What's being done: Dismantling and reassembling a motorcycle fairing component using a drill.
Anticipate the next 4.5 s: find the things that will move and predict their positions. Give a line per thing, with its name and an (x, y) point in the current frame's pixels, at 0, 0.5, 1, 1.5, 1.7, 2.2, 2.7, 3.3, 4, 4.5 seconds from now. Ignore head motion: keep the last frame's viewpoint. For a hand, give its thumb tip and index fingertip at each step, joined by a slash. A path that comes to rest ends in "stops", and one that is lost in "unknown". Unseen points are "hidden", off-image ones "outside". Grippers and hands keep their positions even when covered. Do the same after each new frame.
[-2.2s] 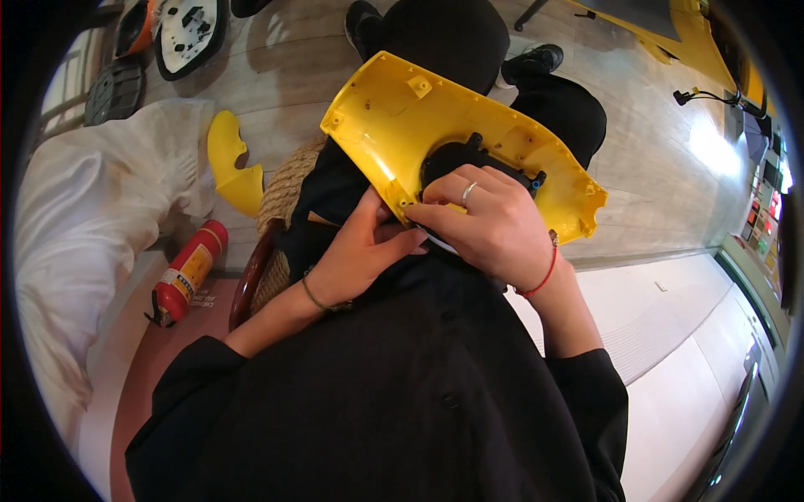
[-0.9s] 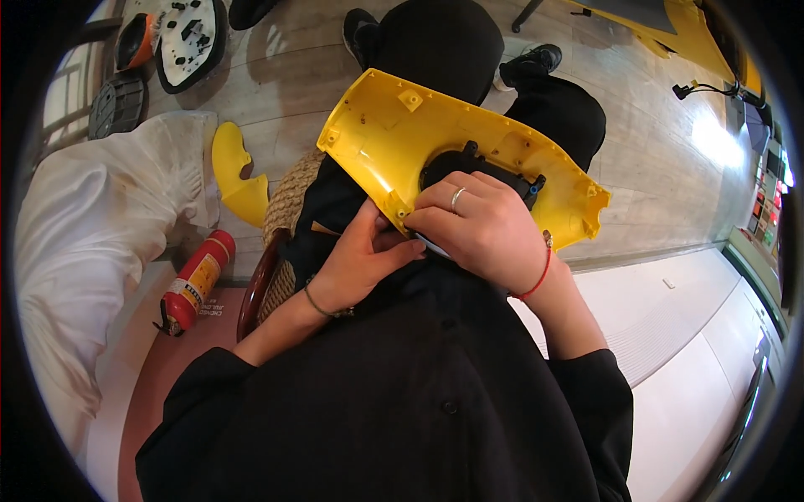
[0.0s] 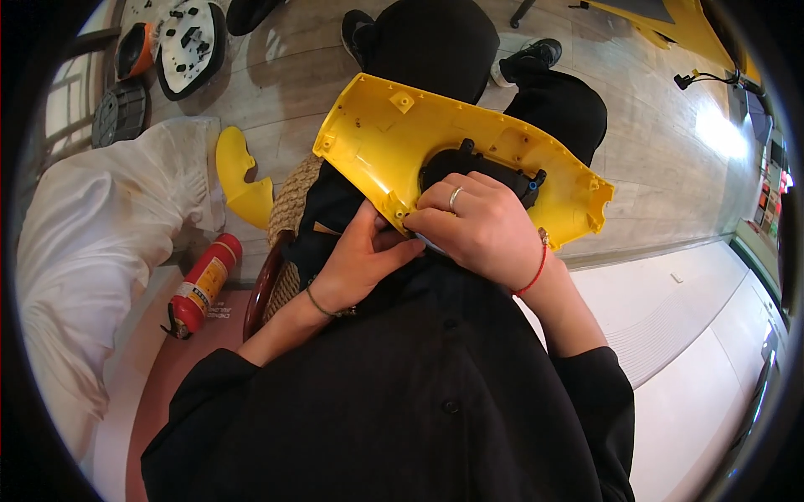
yellow plastic fairing with black insert: (465, 161) (463, 162) (466, 175) (453, 179) (446, 178) (349, 153) (300, 212) (306, 299) (376, 146) (418, 143)
black and red cordless drill: hidden hidden hidden hidden (557, 189) (557, 189) (557, 189) (555, 168) (684, 272) (663, 364)
left hand: (419, 246)/(409, 195) (377, 222)/(369, 184) (349, 133)/(355, 112) (354, 120)/(350, 109) (257, 97)/(256, 92) (237, 173)/(238, 160) (233, 182)/(225, 172) (279, 167)/(271, 165) (288, 58)/(292, 56) (269, 122)/(290, 111)
right hand: (428, 231)/(428, 223) (425, 228)/(431, 210) (475, 255)/(492, 243) (602, 272)/(598, 268) (579, 265)/(571, 261) (476, 229)/(474, 225) (513, 192)/(520, 193) (513, 176)/(518, 179) (592, 216)/(589, 220) (576, 302)/(579, 290)

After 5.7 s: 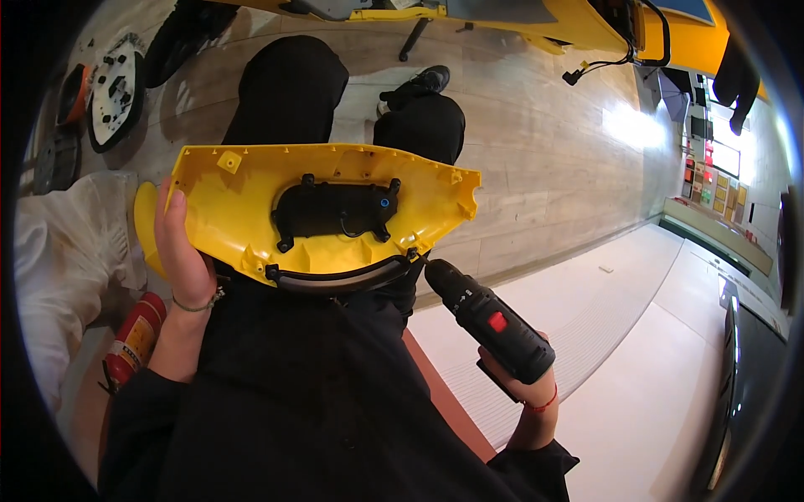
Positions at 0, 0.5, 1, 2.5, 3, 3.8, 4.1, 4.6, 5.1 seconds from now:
yellow plastic fairing with black insert: (332, 211) (333, 214) (334, 220) (332, 214) (334, 212) (338, 209) (339, 208) (340, 212) (349, 215)
black and red cordless drill: (495, 329) (493, 324) (473, 334) (443, 322) (452, 315) (446, 316) (457, 313) (458, 358) (396, 383)
left hand: (171, 196)/(188, 170) (167, 199)/(185, 173) (168, 206)/(174, 159) (181, 176)/(196, 191) (184, 175)/(196, 186) unknown
right hand: (485, 358)/(489, 333) (485, 358)/(489, 333) (483, 353)/(483, 323) (442, 348)/(451, 322) (451, 345)/(458, 326) (451, 342)/(458, 323) (459, 341)/(465, 313) (455, 379)/(457, 351) (408, 397)/(405, 364)

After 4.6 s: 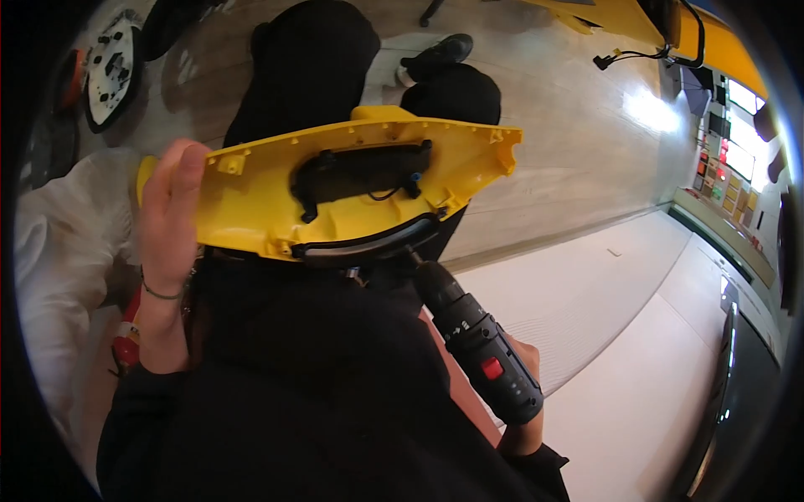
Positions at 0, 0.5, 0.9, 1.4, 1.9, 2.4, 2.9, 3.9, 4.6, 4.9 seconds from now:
yellow plastic fairing with black insert: (361, 184) (360, 198) (363, 201) (361, 204) (357, 208) (355, 210) (352, 211) (338, 209) (352, 211) (358, 211)
black and red cordless drill: (485, 351) (440, 371) (436, 373) (441, 374) (455, 381) (454, 379) (455, 376) (455, 379) (442, 381) (435, 381)
left hand: (197, 146)/(209, 172) (221, 157)/(228, 166) (231, 174)/(232, 173) (242, 184)/(233, 179) (241, 174)/(232, 175) (244, 179)/(231, 178) (250, 177)/(232, 176) (248, 174)/(235, 178) (252, 177)/(235, 183) (261, 176)/(241, 178)
right hand: (473, 363)/(477, 336) (429, 381)/(427, 348) (425, 384)/(424, 352) (449, 374)/(442, 343) (468, 376)/(456, 343) (467, 376)/(454, 342) (474, 367)/(458, 334) (474, 367)/(465, 346) (470, 365)/(459, 339) (471, 365)/(460, 340)

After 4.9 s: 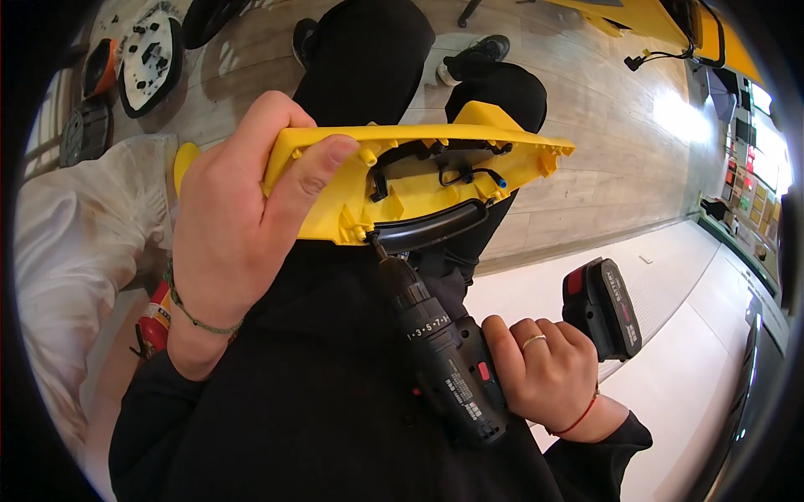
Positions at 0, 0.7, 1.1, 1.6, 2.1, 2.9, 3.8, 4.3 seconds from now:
yellow plastic fairing with black insert: (423, 176) (439, 165) (379, 147) (336, 127) (387, 136) (372, 112) (460, 176) (461, 192)
black and red cordless drill: (470, 369) (515, 378) (557, 273) (458, 241) (459, 250) (449, 258) (465, 268) (465, 268)
left hand: (336, 135)/(308, 142) (318, 101)/(296, 115) (249, 83)/(262, 95) (244, 84)/(238, 59) (422, 240)/(442, 213) (401, 230)/(416, 210) (467, 268)/(457, 240) (443, 288)/(429, 266)
right hand: (511, 346)/(502, 319) (539, 355)/(519, 323) (531, 278)/(541, 270) (442, 247)/(452, 235) (449, 256)/(454, 247) (436, 260)/(435, 259) (515, 214)/(520, 193) (491, 198)/(481, 160)

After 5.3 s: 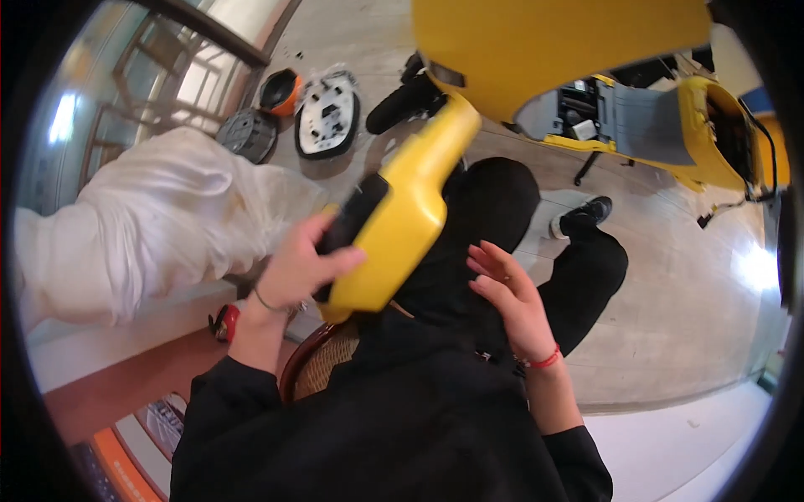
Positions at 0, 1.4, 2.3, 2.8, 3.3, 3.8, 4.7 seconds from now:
yellow plastic fairing with black insert: (396, 216) (302, 256) (320, 246) stops
black and red cordless drill: (522, 400) (522, 400) (522, 400) (522, 400) (519, 396) (500, 389) (639, 410)
left hand: (361, 255)/(358, 236) (322, 271)/(318, 268) (371, 229)/(373, 224) (357, 218)/(363, 214) (330, 201)/(336, 195) (329, 241)/(327, 230) (396, 203)/(395, 201)
right hand: (486, 280)/(484, 245) (558, 330)/(553, 326) (574, 380)/(569, 372) (545, 408)/(550, 409) (511, 405)/(510, 405) (482, 395)/(487, 394) (605, 441)/(613, 410)

